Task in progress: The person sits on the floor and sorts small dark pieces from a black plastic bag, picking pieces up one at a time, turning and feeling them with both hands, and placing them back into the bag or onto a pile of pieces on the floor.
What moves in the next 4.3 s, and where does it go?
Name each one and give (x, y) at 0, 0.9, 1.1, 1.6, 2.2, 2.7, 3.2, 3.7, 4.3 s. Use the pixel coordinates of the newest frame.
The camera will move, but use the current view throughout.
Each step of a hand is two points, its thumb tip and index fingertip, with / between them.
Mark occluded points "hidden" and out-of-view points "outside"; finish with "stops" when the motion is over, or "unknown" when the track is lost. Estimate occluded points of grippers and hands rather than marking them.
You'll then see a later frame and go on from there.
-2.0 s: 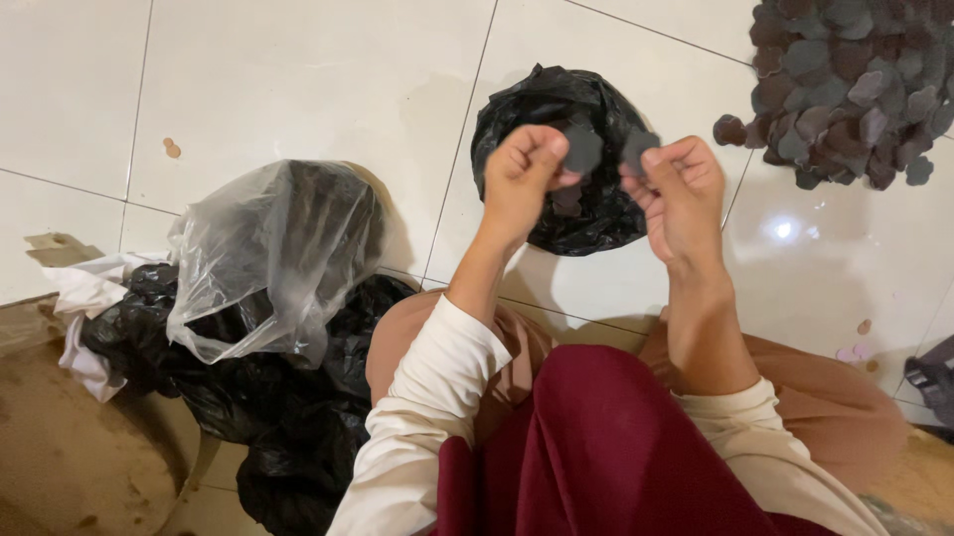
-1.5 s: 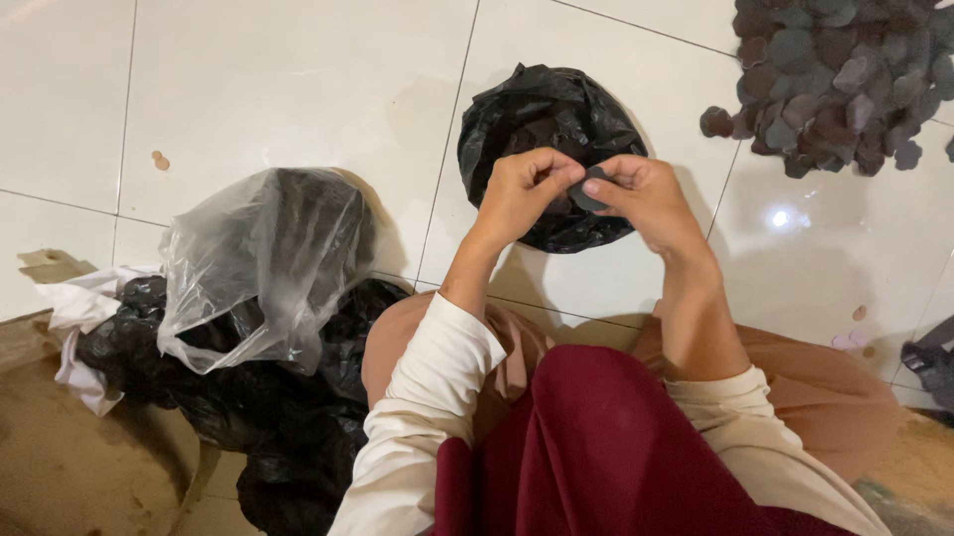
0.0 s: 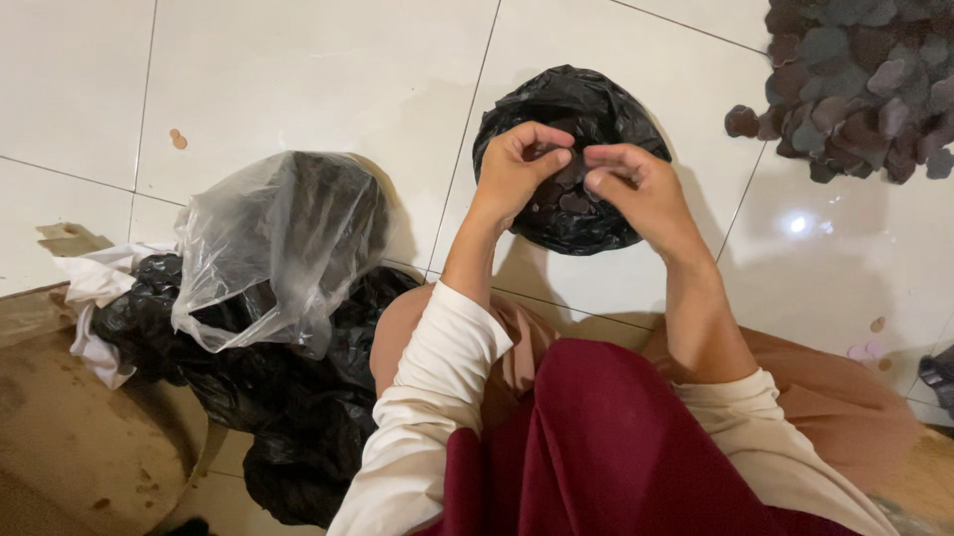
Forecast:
dark brown fabric petal: hidden hidden hidden hidden hidden (589, 135) (572, 136) (562, 142) hidden
left hand: (568, 154)/(569, 138) (571, 164)/(555, 136) (572, 148)/(573, 130) (534, 159)/(540, 129) (536, 155)/(534, 133) (574, 143)/(573, 142) (560, 144)/(558, 123) (573, 146)/(565, 117) (547, 152)/(541, 125)
right hand: (595, 178)/(590, 158) (593, 172)/(608, 133) (603, 184)/(611, 144) (576, 201)/(578, 155) (597, 190)/(594, 140) (602, 160)/(608, 148) (613, 160)/(620, 139) (630, 152)/(630, 127) (593, 172)/(599, 159)

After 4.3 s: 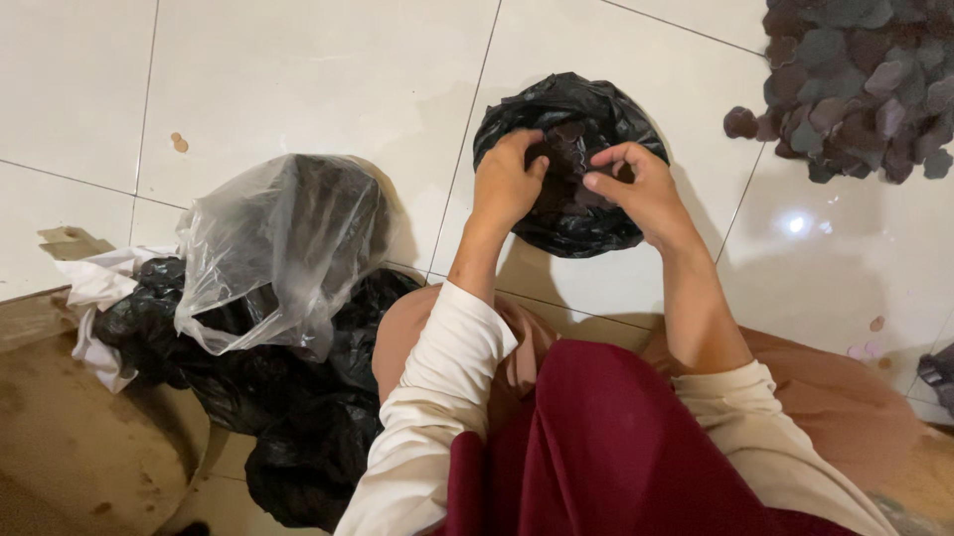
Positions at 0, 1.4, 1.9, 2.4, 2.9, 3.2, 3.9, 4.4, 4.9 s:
dark brown and gray fabric petal: hidden (629, 162) (620, 178) (617, 172) (612, 158) (615, 161) (619, 160) (612, 167) (620, 162)
dark brown and gray fabric petal: hidden (636, 162) (624, 178) (622, 172) (617, 158) (619, 161) (624, 160) stops
left hand: (543, 157)/(537, 131) (609, 165)/(609, 161) (604, 178)/(605, 177) (603, 175)/(603, 176) (603, 168)/(600, 163) (607, 169)/(602, 160) stops
right hand: (591, 177)/(596, 164) (639, 163)/(636, 135) (631, 176)/(622, 150) (627, 174)/(632, 144) (615, 174)/(626, 163) (620, 171)/(624, 163) (623, 171)/(628, 171) (624, 172)/(627, 170) (624, 167)/(634, 166)

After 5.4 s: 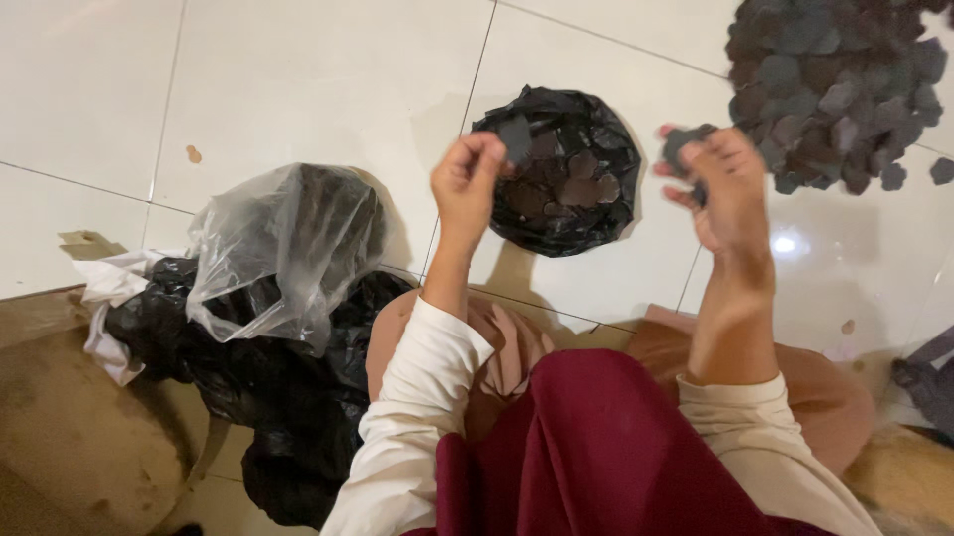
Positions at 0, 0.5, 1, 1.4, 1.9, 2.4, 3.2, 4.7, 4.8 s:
small open black plastic bag of dark pieces: (556, 171) (556, 171) (556, 171) (556, 171) (556, 171) (535, 200) (562, 290) stops
left hand: (509, 150)/(512, 148) (544, 378)/(562, 363) (568, 427)/(596, 421) (552, 439)/(580, 430) (542, 446)/(569, 437) (565, 473)/(595, 462) (516, 365)/(524, 348) (574, 415)/(573, 399) (573, 415)/(577, 402)
right hand: (672, 149)/(674, 152) (673, 179)/(681, 161) (672, 190)/(685, 162) (648, 201)/(654, 181) (579, 226)/(576, 197) (545, 267)/(541, 243) (566, 228)/(571, 215) (602, 402)/(607, 402) (608, 411)/(611, 416)

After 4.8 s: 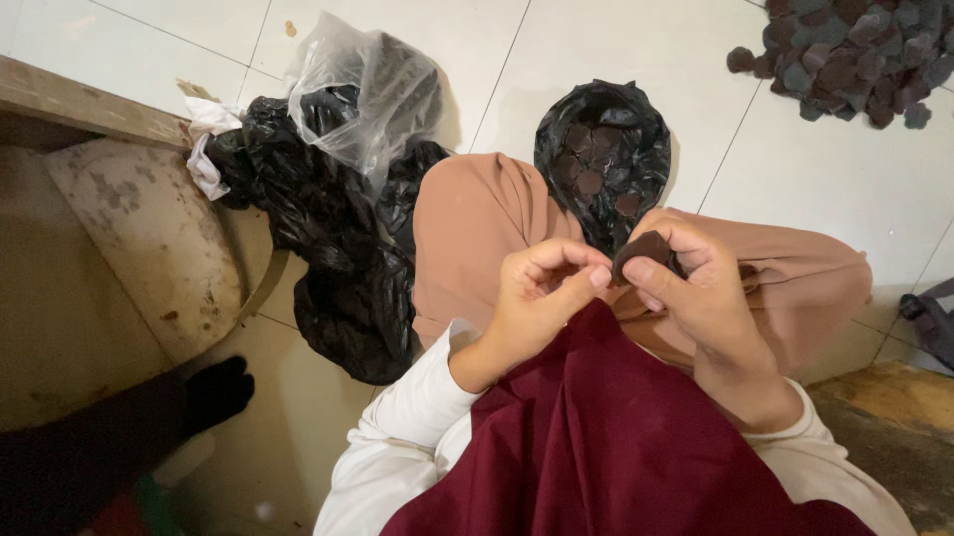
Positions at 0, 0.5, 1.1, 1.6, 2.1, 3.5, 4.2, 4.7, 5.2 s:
dark brown and gray fabric petal: (641, 256) (627, 253) (614, 246) (619, 270) (615, 234) outside (594, 225) (607, 240) (596, 233)
dark gray fabric petal: hidden hidden hidden hidden hidden hidden (594, 228) (601, 243) (557, 285)
left hand: (601, 275)/(606, 266) (600, 278)/(601, 273) (614, 273)/(606, 269) (607, 272)/(605, 266) (584, 241)/(590, 244) (317, 17)/(328, 28) (585, 249)/(576, 244) (571, 233)/(578, 236) (561, 247)/(562, 242)
right hand: (633, 268)/(636, 276) (624, 263)/(652, 220) (630, 267)/(639, 261) (629, 275)/(639, 269) outside (466, 430)/(448, 425) (605, 256)/(613, 247) (641, 231)/(641, 228) (616, 241)/(618, 244)

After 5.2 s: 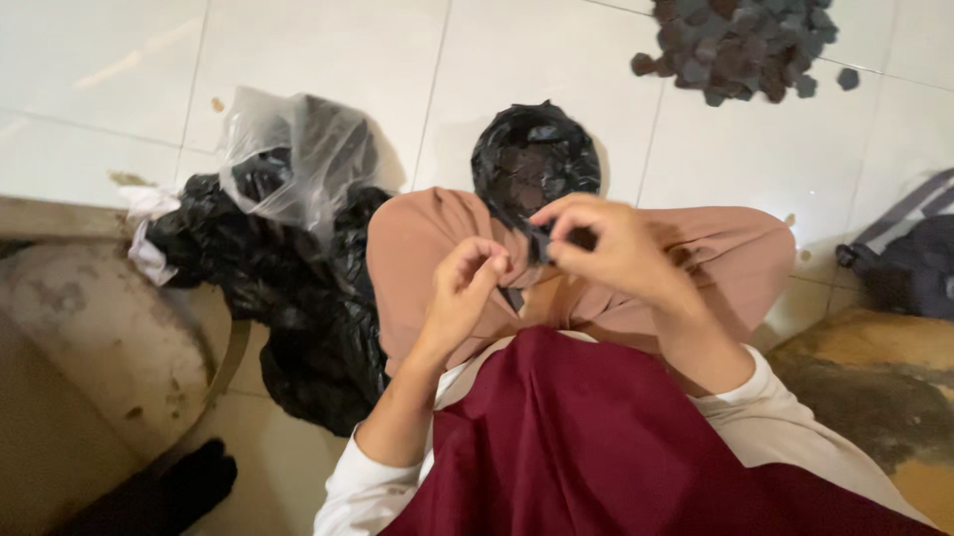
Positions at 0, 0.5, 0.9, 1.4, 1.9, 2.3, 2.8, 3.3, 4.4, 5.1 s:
dark brown and gray fabric petal: (537, 244) (522, 299) (553, 269) (511, 287) hidden hidden hidden hidden hidden hidden
dark gray fabric petal: (513, 298) (501, 299) (469, 320) (510, 290) hidden hidden hidden hidden hidden hidden
dark brown and gray fabric petal: hidden hidden hidden hidden hidden (550, 235) (546, 239) (521, 245) (504, 244) hidden
dark brown and gray fabric petal: hidden hidden hidden hidden hidden (554, 234) (550, 238) (526, 247) (602, 221) hidden
left hand: (509, 263)/(510, 258) (503, 308)/(499, 309) (469, 319)/(471, 320) (500, 296)/(490, 265) (487, 266)/(485, 248) (527, 253)/(526, 243) (519, 264)/(521, 255) (517, 265)/(505, 265) (486, 256)/(489, 257) (470, 363)/(422, 277)
right hand: (555, 248)/(558, 250) (545, 293)/(549, 289) (571, 273)/(575, 272) (535, 287)/(536, 280) (639, 122)/(625, 105) (543, 250)/(532, 193) (551, 250)/(540, 211) (534, 271)/(540, 254) (619, 186)/(591, 216) (702, 49)/(737, 20)

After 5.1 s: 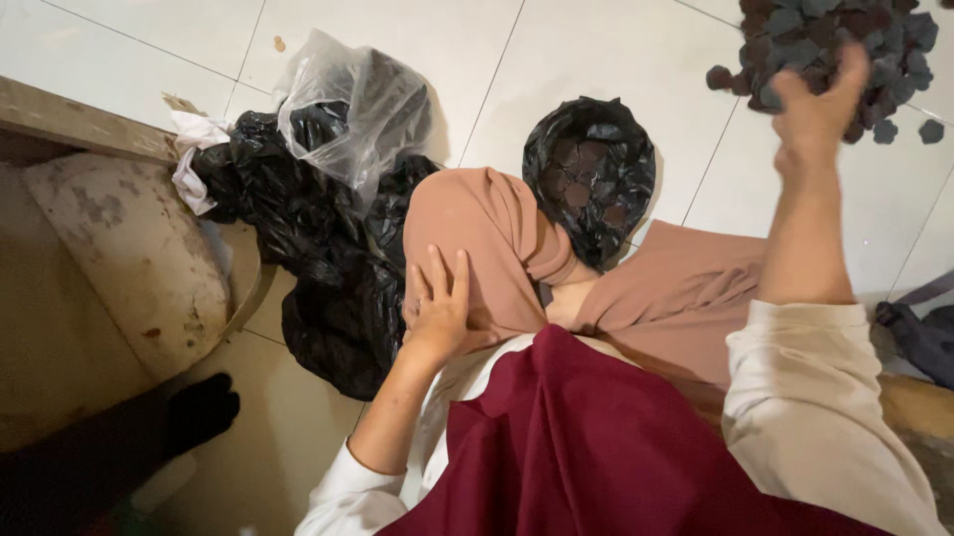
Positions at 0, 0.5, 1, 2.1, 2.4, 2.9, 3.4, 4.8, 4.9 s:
dark brown fabric petal: hidden hidden (585, 192) (580, 239) (583, 236) (586, 229) (603, 240) hidden hidden
left hand: (490, 344)/(459, 253) (493, 345)/(460, 249) (546, 243)/(532, 211) (581, 258)/(568, 250) (585, 267)/(569, 258) (579, 268)/(570, 256) (572, 268)/(567, 259) (476, 347)/(436, 259) (482, 356)/(442, 264)
right hand: (787, 74)/(831, 49) (559, 193)/(555, 160) (610, 199)/(612, 180) (614, 264)/(636, 230) (615, 264)/(645, 229) (599, 269)/(649, 253) (603, 265)/(614, 217) (801, 76)/(796, 78) (793, 84)/(802, 74)

